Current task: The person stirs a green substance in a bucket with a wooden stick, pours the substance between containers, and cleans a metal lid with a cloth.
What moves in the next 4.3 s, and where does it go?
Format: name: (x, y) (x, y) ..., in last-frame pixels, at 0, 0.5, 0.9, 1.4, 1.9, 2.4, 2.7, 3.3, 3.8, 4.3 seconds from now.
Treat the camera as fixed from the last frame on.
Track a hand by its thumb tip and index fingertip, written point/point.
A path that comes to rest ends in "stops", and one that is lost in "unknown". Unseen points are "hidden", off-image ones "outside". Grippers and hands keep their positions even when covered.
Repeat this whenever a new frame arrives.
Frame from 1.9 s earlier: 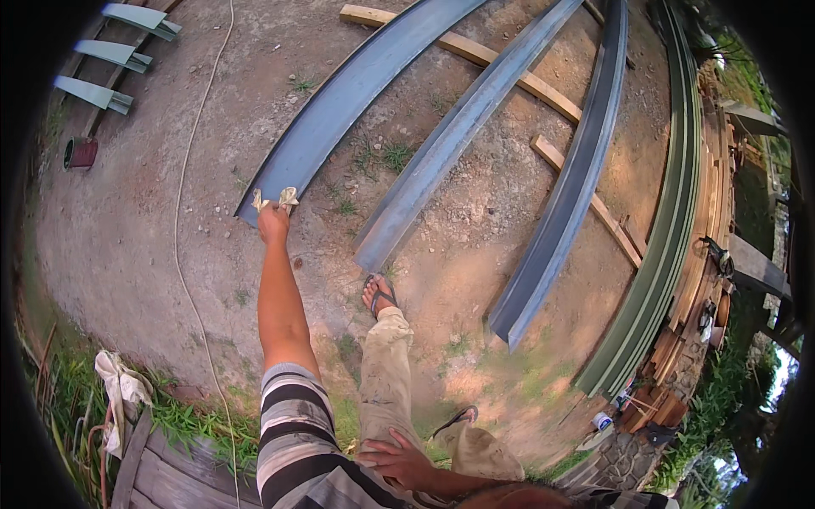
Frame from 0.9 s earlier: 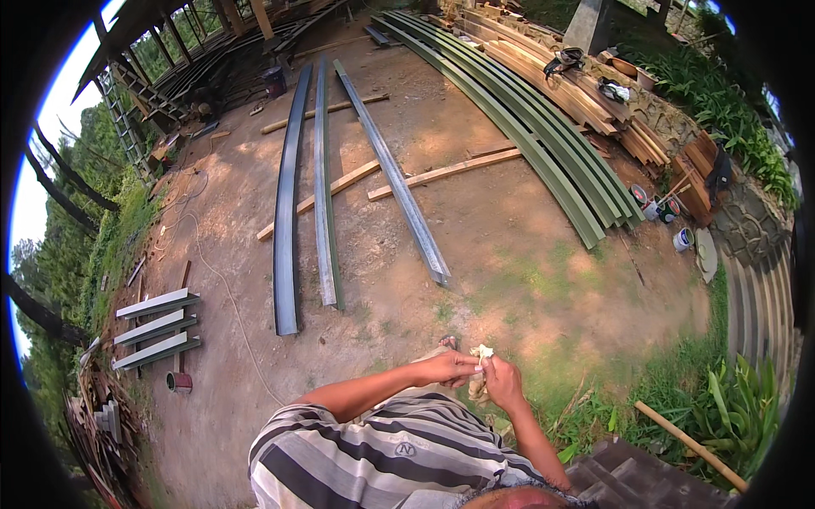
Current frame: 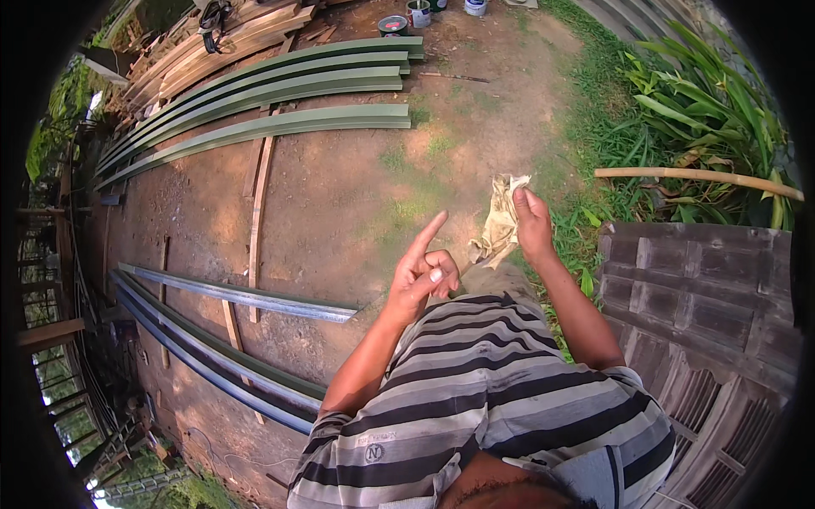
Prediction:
crumpled yellowish rag: (502, 219) (508, 96) (504, 18) outside outside (456, 3) (454, 16) (459, 18) (451, 28) (452, 30)
left hand: (453, 274)/(450, 227) (521, 129)/(517, 124) (511, 20)/(512, 30) outside outside outside (460, 17)/(456, 16) (449, 12)/(456, 22) (442, 22)/(447, 30) (443, 23)/(447, 31)
right hand: (508, 200)/(509, 217) (518, 101)/(523, 100) (512, 22)/(518, 29) outside outside (456, 1)/(460, 4) (455, 13)/(462, 19) outside/(521, 1) (521, 10)/(519, 10) (518, 9)/(516, 9)

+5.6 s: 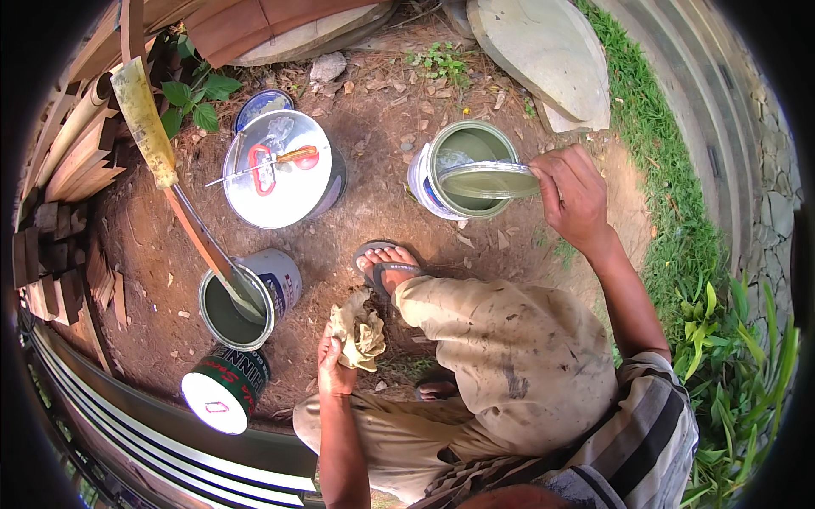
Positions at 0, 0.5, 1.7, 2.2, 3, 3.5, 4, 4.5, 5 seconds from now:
crumpled yellowish rag: (358, 331) (355, 338) (352, 345) (343, 360) (352, 352) (315, 146) (283, 195) stops
blue Kansai paint can lid: (489, 181) (480, 161) (460, 173) (473, 173) stops
green thinner can with soccer ball logo: (225, 387) (225, 387) (225, 387) (225, 387) (225, 387) (228, 381) (223, 377) (213, 382) (173, 335)
left hand: (333, 339)/(340, 312) (333, 346)/(339, 318) (332, 353)/(338, 332) (329, 359)/(324, 347) (314, 355)/(331, 344) (214, 386)/(208, 405) (215, 390)/(212, 407) (189, 401)/(195, 403) (225, 330)/(215, 327)
right hand: (543, 173)/(540, 163) (517, 201)/(513, 191) (425, 163)/(436, 176) (287, 150)/(277, 136) (336, 346)/(307, 344) (328, 136)/(310, 110) (312, 190)/(286, 173) (307, 293)/(273, 294) (335, 295)/(295, 289)

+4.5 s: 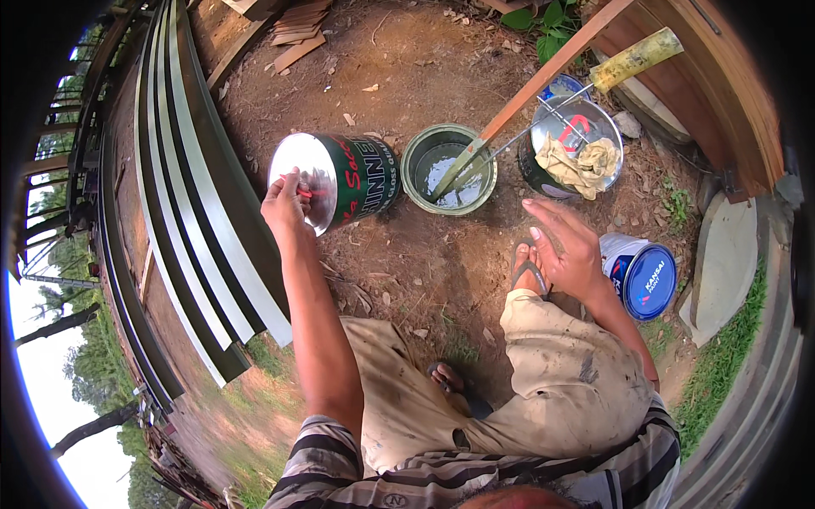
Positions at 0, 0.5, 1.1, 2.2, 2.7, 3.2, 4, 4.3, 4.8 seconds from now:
green thinner can with soccer ball logo: (334, 182) (381, 118) (413, 116) (431, 131) (433, 122) (420, 128) (395, 128) (386, 130) (392, 128)
paint roller with yellow handle: (545, 117) (545, 117) (545, 117) (545, 117) (545, 117) (545, 117) (564, 142) (594, 150) (609, 185)
left hand: (298, 168)/(299, 176) (440, 170)/(435, 159) (441, 198)/(445, 186) (367, 208)/(381, 173) (335, 190)/(411, 193) (343, 188)/(367, 166) (342, 210)/(354, 175) stops
right hand: (542, 228)/(532, 202) (542, 248)/(534, 216) (533, 260)/(525, 228) (492, 189)/(492, 153) (492, 202)/(489, 163) (547, 171)/(546, 147) (592, 118)/(599, 90) (668, 114)/(680, 101) (685, 177)/(691, 165)

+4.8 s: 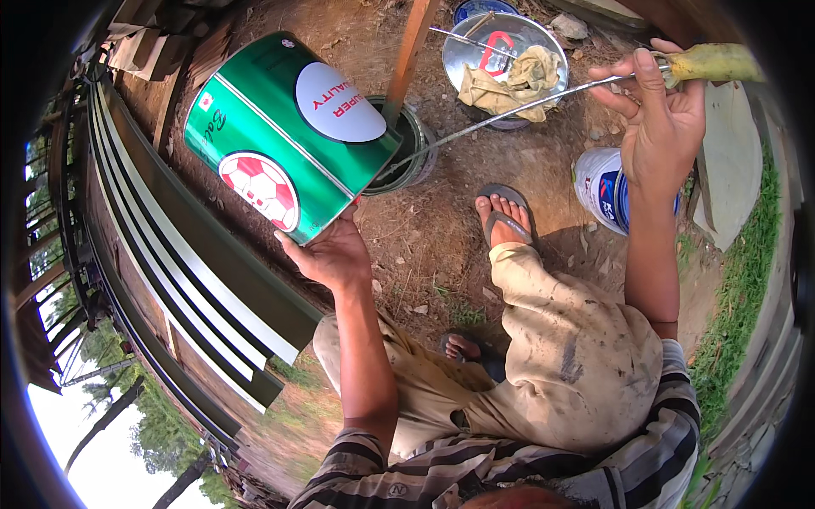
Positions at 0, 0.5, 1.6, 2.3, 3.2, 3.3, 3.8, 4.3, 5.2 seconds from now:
green thinner can with soccer ball logo: (290, 135) (277, 139) (265, 131) (253, 133) (255, 137) (255, 136) (257, 135) (255, 139) (261, 141)
paint roller with yellow handle: (548, 98) (556, 126) (555, 126) (547, 126) stops
left hand: (275, 234)/(286, 190) (272, 233)/(297, 187) (252, 238)/(270, 181) (239, 250)/(239, 194) (241, 256)/(245, 198) (241, 255)/(245, 197) (244, 251)/(241, 197) (243, 256)/(244, 202) (249, 258)/(247, 203)
right hand: (642, 57)/(645, 41) (656, 103)/(659, 96) (656, 108)/(658, 104) (656, 102)/(659, 105) (661, 108)/(660, 109) stops

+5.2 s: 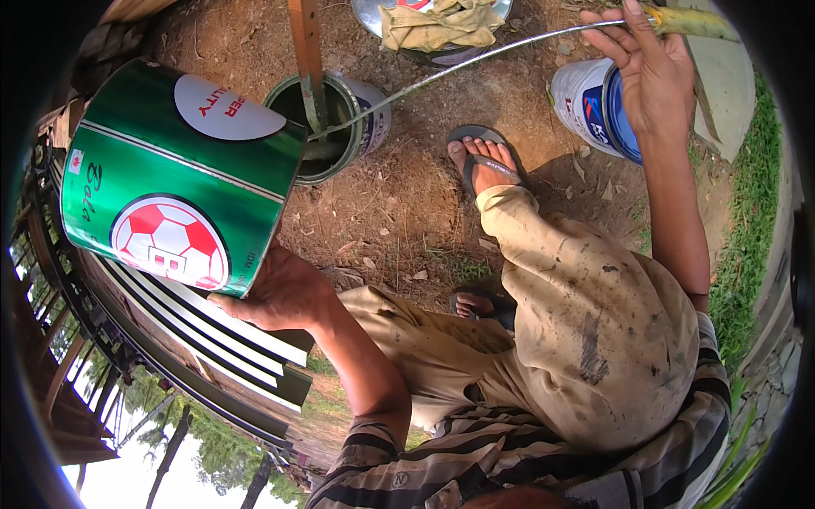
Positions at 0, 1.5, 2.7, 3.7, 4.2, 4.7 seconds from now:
right hand: (635, 1)/(638, 10) outside/(634, 2) outside/(630, 1) (674, 2)/outside outside outside

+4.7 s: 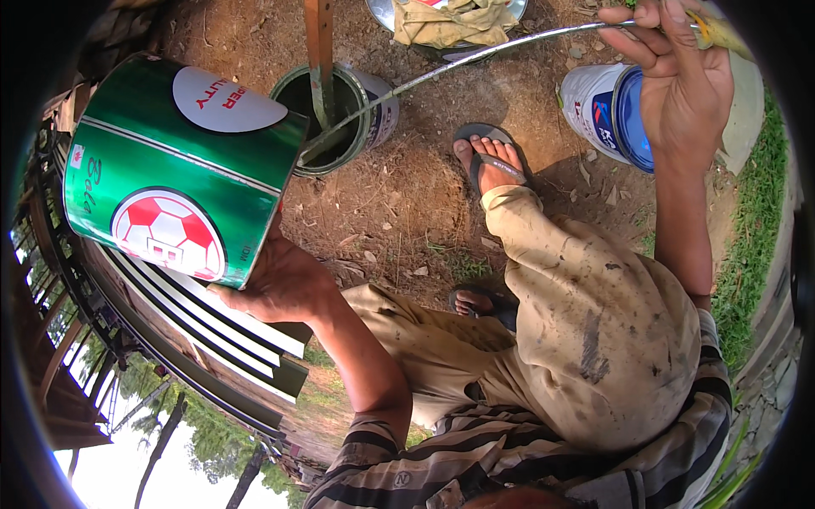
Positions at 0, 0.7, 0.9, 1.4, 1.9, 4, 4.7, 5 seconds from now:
paint roller with yellow handle: (507, 46) (495, 41) (497, 39) (500, 37) (496, 38) hidden (470, 51) (467, 60)
left hand: (208, 290)/(194, 236) (210, 289)/(200, 233) (211, 286)/(204, 227) (216, 282)/(226, 213) (210, 293)/(201, 234) (211, 280)/(202, 226) (210, 276)/(204, 219) (209, 281)/(204, 219)
right hand: (686, 9)/outside outside outside stops

